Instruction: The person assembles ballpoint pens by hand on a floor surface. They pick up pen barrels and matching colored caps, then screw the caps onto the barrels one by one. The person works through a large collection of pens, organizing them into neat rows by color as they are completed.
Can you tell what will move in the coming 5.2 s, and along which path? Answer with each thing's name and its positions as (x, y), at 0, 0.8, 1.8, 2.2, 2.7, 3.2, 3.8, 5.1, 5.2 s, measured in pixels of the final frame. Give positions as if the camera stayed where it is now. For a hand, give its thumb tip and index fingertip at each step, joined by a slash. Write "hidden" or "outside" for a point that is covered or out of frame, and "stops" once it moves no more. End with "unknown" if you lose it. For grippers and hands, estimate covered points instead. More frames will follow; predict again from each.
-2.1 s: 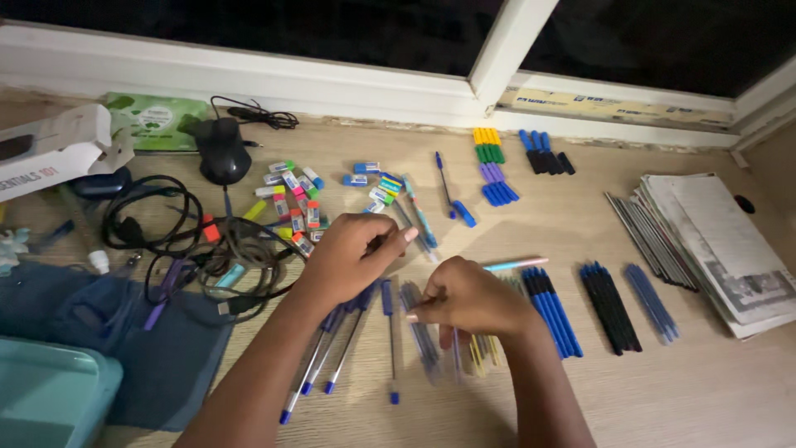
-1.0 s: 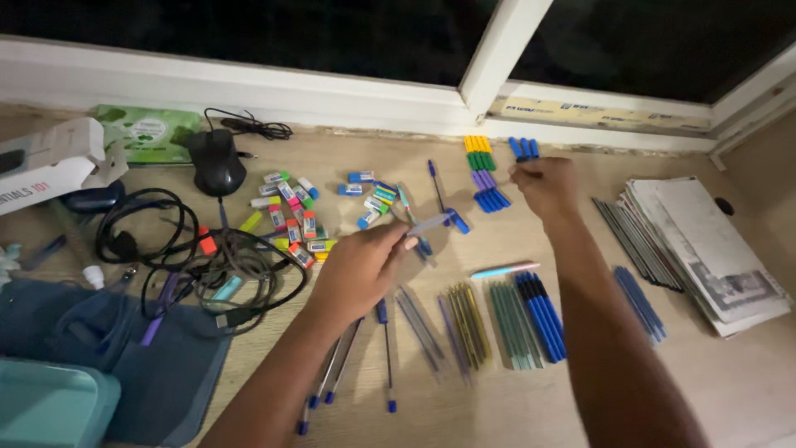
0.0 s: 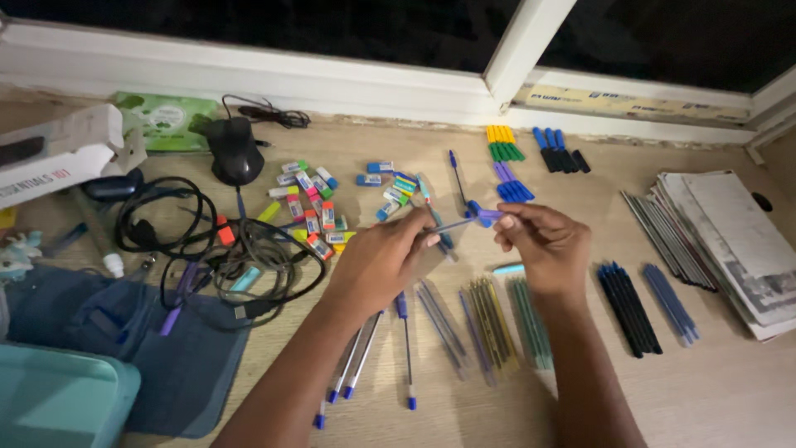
clear purple pen barrel: (450, 225) (450, 254) (422, 348) stops
clear purple pen barrel: (476, 336) (476, 336) (476, 336) (478, 336) (458, 295) (453, 219) (439, 207) (457, 236) (458, 236)
purple pen cap: (490, 214) (488, 222) (410, 302) stops
purple pen cap: (506, 172) (506, 172) (506, 172) (506, 172) (506, 172) (506, 172) (494, 174) (492, 228) (491, 229)
left hand: (435, 239)/(424, 230) (435, 242)/(439, 245) (423, 218)/(432, 220) (426, 225)/(432, 221) (424, 228)/(433, 211) (434, 238)/(426, 235) (427, 230)/(421, 231) (437, 250)/(429, 243) (437, 252)/(428, 247)
right hand: (505, 221)/(502, 209) (498, 217)/(496, 201) (436, 294)/(448, 289) (437, 289)/(444, 284) (439, 285)/(446, 276) (512, 204)/(514, 190) (489, 175)/(493, 166) (497, 239)/(493, 223) (496, 241)/(489, 225)

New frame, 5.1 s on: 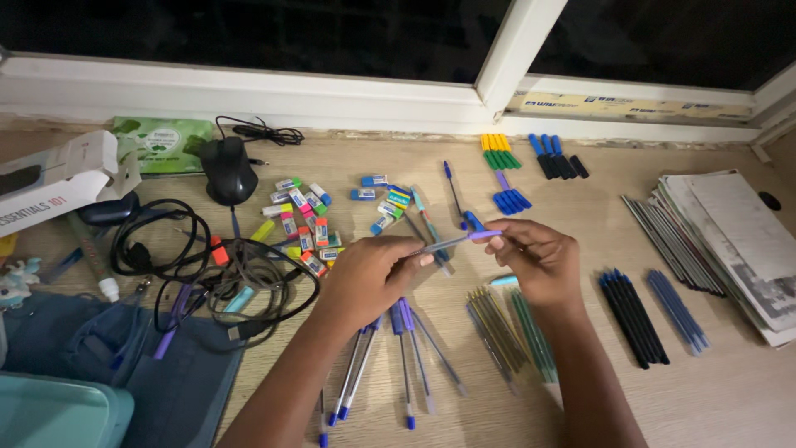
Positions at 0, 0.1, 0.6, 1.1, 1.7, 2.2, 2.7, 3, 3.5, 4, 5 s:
clear purple pen barrel: (444, 245) (446, 245) (463, 276) (465, 347) stops
clear purple pen barrel: (438, 351) (438, 351) (438, 351) (438, 351) (438, 307) (440, 234) (441, 232) (438, 235) (448, 244) (429, 257) (429, 352)
purple pen cap: (485, 234) (484, 235) (485, 236) (467, 264) (446, 298) stops
purple pen cap: (502, 180) (502, 180) (502, 180) (502, 180) (502, 180) (502, 180) (495, 177) (494, 211) (481, 236) (453, 251) (421, 305)
left hand: (430, 259)/(422, 252) (430, 261)/(423, 256) (427, 257)/(429, 257) (415, 238)/(426, 237) (413, 244)/(420, 214) (429, 258)/(430, 244) (430, 257)/(427, 242) (429, 250)/(422, 242) (428, 256)/(424, 253) (429, 266)/(423, 260) (416, 263)/(422, 263)
right hand: (493, 245)/(487, 228) (492, 247)/(484, 231) (487, 234)/(480, 217) (427, 314)/(437, 305) (442, 317)/(449, 314) (486, 239)/(479, 225) (491, 174)/(507, 172) (512, 213)/(506, 197) (497, 242)/(496, 228) (469, 253)/(465, 241) (487, 336)/(503, 332)

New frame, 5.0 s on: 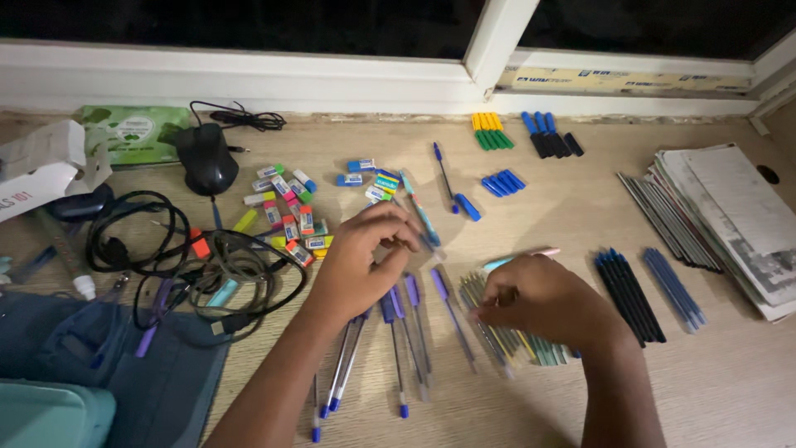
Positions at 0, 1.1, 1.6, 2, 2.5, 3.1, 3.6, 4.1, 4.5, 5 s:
clear purple pen barrel: (488, 336) (485, 278) (456, 232) (492, 234) (460, 307) stops
left hand: (405, 247)/(411, 248) (422, 249)/(426, 227) (435, 266)/(429, 267) (419, 244)/(419, 246) (345, 190)/(354, 202) (350, 195)/(359, 206) (360, 202)/(360, 213) (359, 203)/(359, 214) (332, 185)/(333, 180) (336, 189)/(340, 182)
right hand: (480, 319)/(496, 315) (487, 277)/(489, 273) (467, 234)/(465, 232) (496, 222)/(496, 193) (452, 285)/(430, 251) (460, 251)/(456, 244) (507, 209)/(514, 212) (526, 206)/(534, 207) (493, 295)/(521, 303) (487, 309)/(511, 313)

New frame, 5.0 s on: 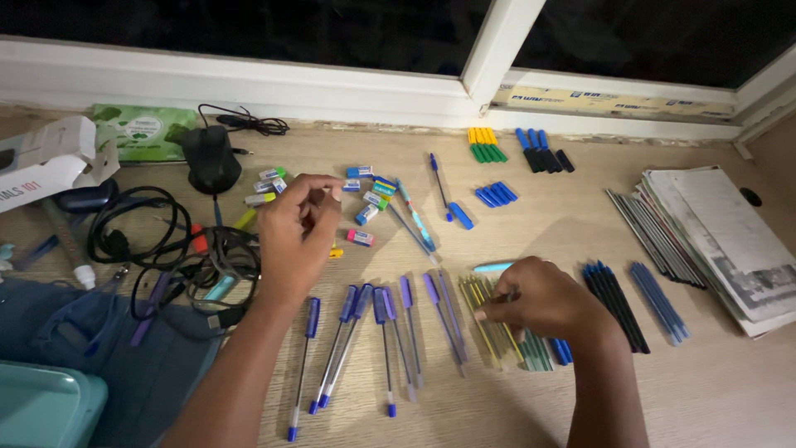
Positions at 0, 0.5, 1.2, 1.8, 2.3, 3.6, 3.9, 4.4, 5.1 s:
clear yellow pen barrel: hidden (494, 325) (471, 242) (413, 244) (317, 149) (392, 227) (401, 235) (502, 303) (483, 312)
clear grayish pen barrel: (488, 321) (457, 311) stops
yellow pen cap: (491, 136) (491, 136) (491, 136) (491, 136) (491, 136) (439, 221) (430, 228) (488, 260) (467, 269)
left hand: (337, 193)/(340, 187) (337, 198)/(342, 188) (376, 214)/(385, 185) (377, 206)/(374, 175) (311, 173)/(315, 147) (398, 238)/(395, 224) (403, 244)/(397, 236) (392, 229)/(388, 246) (398, 230)/(388, 246)
right hand: (477, 315)/(501, 320) (480, 318)/(495, 320) (466, 253)/(469, 267) (413, 263)/(406, 246) (350, 266)/(339, 252) (452, 224)/(453, 214) (444, 228)/(446, 218) (483, 242)/(478, 238) (466, 304)/(475, 296)

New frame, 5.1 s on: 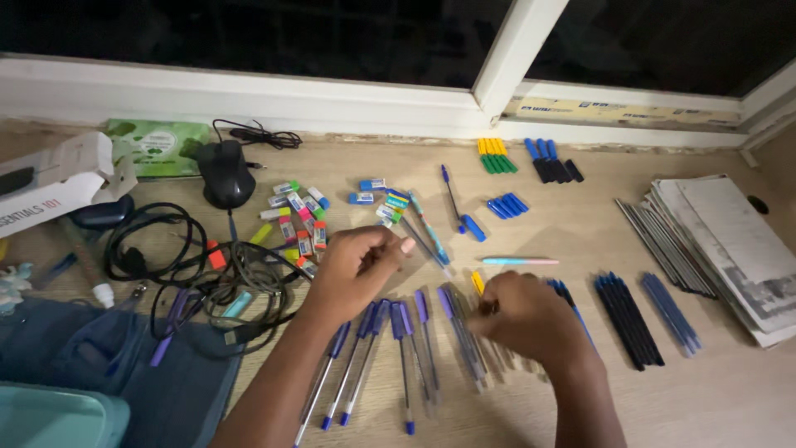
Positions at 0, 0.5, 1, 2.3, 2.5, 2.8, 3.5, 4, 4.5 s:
clear yellow pen barrel: (488, 339) (414, 217) (403, 213) (416, 255) (503, 296) (489, 314) (471, 329) stops
yellow pen cap: (500, 146) (500, 146) (499, 144) (450, 241) (504, 242) (482, 272) (453, 281) stops
yellow pen cap: (493, 146) (493, 146) (493, 146) (493, 146) (493, 146) (493, 146) (496, 140) (489, 154) (439, 250)
bunch of blue pens: (570, 302) (570, 302) (570, 302) (570, 302) (570, 302) (570, 302) (570, 302) (570, 302) (572, 321)
left hand: (409, 247)/(398, 262) (406, 239)/(406, 236) (400, 236)/(401, 233) (423, 269)/(420, 259) (407, 248)/(416, 228) (409, 245)/(415, 230) (392, 256)/(405, 234) (413, 253)/(413, 223) (422, 258)/(427, 244)
right hand: (476, 321)/(486, 312) (471, 201)/(463, 186) (499, 146)/(516, 144) (468, 242)/(465, 228) (504, 226)/(494, 215) (482, 260)/(473, 253) (493, 137)/(510, 140) (497, 167)/(496, 140) (497, 256)/(499, 249)

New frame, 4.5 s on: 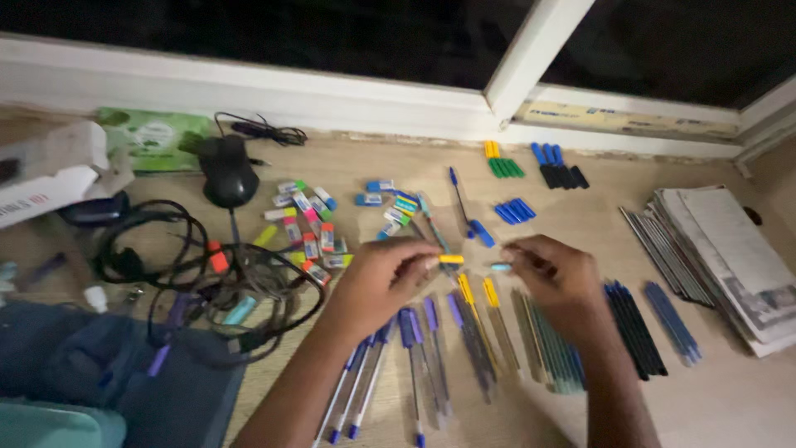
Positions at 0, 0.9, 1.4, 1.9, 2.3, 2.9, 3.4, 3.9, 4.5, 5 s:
clear yellow pen barrel: (526, 333) (518, 332) (494, 273) (442, 265) (443, 267) (455, 282) (538, 336) (511, 335) stops
clear yellow pen barrel: (535, 333) (535, 333) (535, 333) (535, 333) (535, 333) (535, 333) (535, 333) (535, 333) (542, 332) (431, 226)
yellow pen cap: (451, 259) (440, 253) (447, 260) (418, 230) (418, 235) (429, 265) (542, 275) (503, 287) stops
bunch of blue pens: (572, 348) (585, 373) (600, 335) (600, 335) (600, 335) (600, 335) (600, 335) hidden hidden hidden
left hand: (433, 265)/(437, 251) (426, 257)/(436, 242) (431, 260)/(445, 259) (425, 249)/(421, 231) (421, 246)/(415, 222) (432, 277)/(439, 263) (416, 249)/(418, 226) (416, 246)/(419, 227) (422, 250)/(425, 229) (408, 235)/(411, 254)
right hand: (506, 264)/(507, 257) (521, 297)/(534, 301) (453, 270)/(457, 260) (472, 277)/(447, 272) (458, 282)/(446, 268) (456, 286)/(453, 264) (519, 302)/(524, 272) (524, 321)/(541, 324) (533, 304)/(544, 304) (456, 227)/(446, 216)

